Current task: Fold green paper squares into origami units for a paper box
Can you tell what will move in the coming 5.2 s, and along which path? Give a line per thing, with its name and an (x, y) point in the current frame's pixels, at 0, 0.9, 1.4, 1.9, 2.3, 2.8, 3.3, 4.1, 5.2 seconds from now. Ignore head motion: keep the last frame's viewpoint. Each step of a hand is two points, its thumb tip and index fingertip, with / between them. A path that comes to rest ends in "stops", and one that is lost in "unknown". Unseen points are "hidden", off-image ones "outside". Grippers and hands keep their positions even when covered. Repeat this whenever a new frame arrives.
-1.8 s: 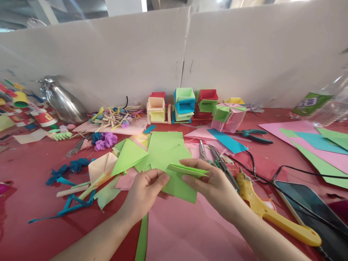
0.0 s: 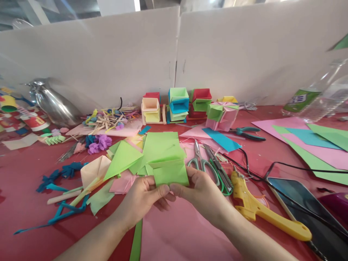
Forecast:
small folded green paper: (170, 173) (171, 167) (171, 185) (167, 182) (169, 182) (171, 184) (174, 188) (172, 187) (169, 192)
left hand: (172, 184)/(174, 190) (163, 174)/(168, 180) (162, 175)/(163, 187) (154, 166)/(167, 164) (164, 179)/(164, 160) (166, 181)/(167, 189) (169, 187)/(172, 187) (166, 183)/(167, 193) (163, 177)/(159, 191)
right hand: (169, 185)/(171, 183) (178, 183)/(173, 178) (176, 177)/(171, 174) (180, 178)/(163, 176) (180, 178)/(166, 170) (174, 178)/(173, 178) (174, 174)/(173, 178) (174, 177)/(172, 178) (178, 182)/(177, 190)

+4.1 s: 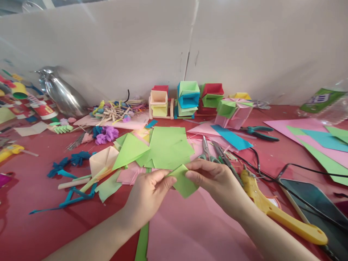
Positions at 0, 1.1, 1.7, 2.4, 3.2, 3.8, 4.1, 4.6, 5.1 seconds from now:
small folded green paper: (183, 181) (179, 186) (180, 188) (179, 171) (182, 169) (183, 164) (193, 160) (187, 160) (187, 163)
left hand: (176, 177)/(177, 187) (174, 171)/(169, 185) (176, 175)/(173, 186) (173, 167)/(171, 179) (175, 173)/(169, 161) (182, 174)/(178, 182) (195, 168)/(188, 171) (189, 168)/(187, 172) (187, 172)/(185, 178)
right hand: (186, 172)/(182, 172) (188, 177)/(186, 184) (184, 176)/(185, 183) (190, 167)/(199, 181) (188, 176)/(187, 176) (187, 176)/(195, 186) (200, 169)/(211, 181) (194, 170)/(205, 180) unknown

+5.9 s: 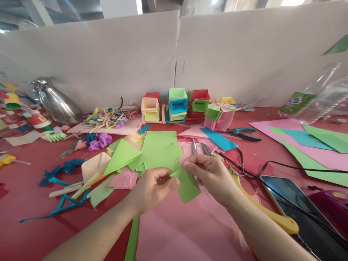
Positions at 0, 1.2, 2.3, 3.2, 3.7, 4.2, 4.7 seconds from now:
small folded green paper: (186, 184) (175, 172) (175, 167) (184, 171) (180, 175) (167, 162) (167, 165)
left hand: (177, 178)/(167, 190) (167, 162)/(164, 174) (159, 155)/(176, 162) (179, 179)/(181, 176) (169, 165)/(170, 175) (156, 155)/(162, 152) (166, 162)/(172, 157)
right hand: (182, 161)/(186, 171) (178, 167)/(190, 181) (175, 179)/(169, 159) (185, 156)/(190, 152) (182, 164)/(179, 154) (177, 173)/(172, 156) (178, 170)/(172, 155)

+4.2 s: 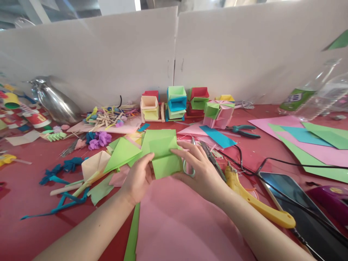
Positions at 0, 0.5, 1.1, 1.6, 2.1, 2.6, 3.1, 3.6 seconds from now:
left hand: (155, 153)/(161, 150) (165, 159)/(172, 154) (161, 154)/(162, 156) (157, 151)/(161, 154) (160, 153)/(165, 154) (155, 150)/(165, 145) (160, 153)/(170, 149) (173, 167)/(179, 158)
right hand: (176, 170)/(171, 153) (177, 167)/(171, 153) (179, 167)/(176, 141) (181, 164)/(171, 151) (172, 178)/(169, 169) (172, 182)/(174, 177) (174, 173)/(170, 173) (173, 179)/(179, 183)

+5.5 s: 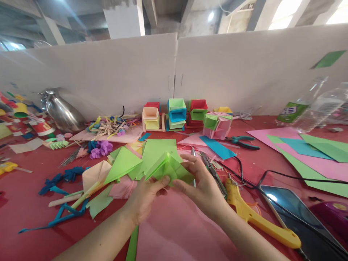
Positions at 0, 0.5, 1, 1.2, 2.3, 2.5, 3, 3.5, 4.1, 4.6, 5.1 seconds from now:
small folded green paper: (170, 170) (173, 179) (184, 172) (185, 174) (177, 180) (178, 183) (174, 180) (176, 175) (178, 180) (177, 182) (174, 179)
left hand: (171, 178)/(172, 177) (174, 178)/(175, 170) (167, 183)/(163, 169) (170, 189)/(184, 176) (172, 178)/(173, 179) (170, 178)/(173, 168) (165, 170)/(168, 169) (166, 171)/(167, 181) (170, 174)/(170, 184) (169, 174)/(172, 180) (162, 165)/(168, 172)
right hand: (176, 178)/(178, 161) (174, 176)/(177, 173) (185, 164)/(186, 165) (184, 164)/(185, 162) (182, 177)/(182, 179) (184, 176)/(182, 178) (187, 174)/(179, 178) (184, 172)/(180, 177) (179, 179)/(175, 186) (179, 179)/(176, 193) (188, 180)/(179, 190)

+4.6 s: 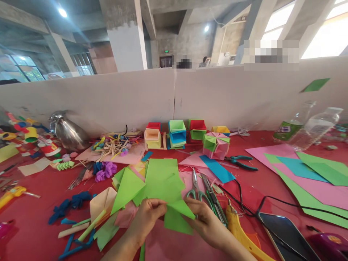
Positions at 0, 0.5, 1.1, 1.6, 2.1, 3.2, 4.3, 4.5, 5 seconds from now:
small folded green paper: (178, 216) (175, 212) (174, 206) (178, 214) (177, 220) (170, 209) (175, 215) (174, 218) (175, 223)
left hand: (170, 206)/(173, 211) (164, 197)/(169, 202) (164, 199)/(165, 199) (176, 214)/(176, 206) (181, 232)/(181, 217) (174, 210)/(176, 205) unknown
right hand: (180, 215)/(178, 228) (188, 214)/(180, 225) (184, 203)/(182, 198) (184, 205)/(186, 210) (182, 213)/(186, 220) (184, 211)/(181, 201) (183, 204)/(186, 215) (181, 208)/(180, 209) (178, 210)/(179, 215)

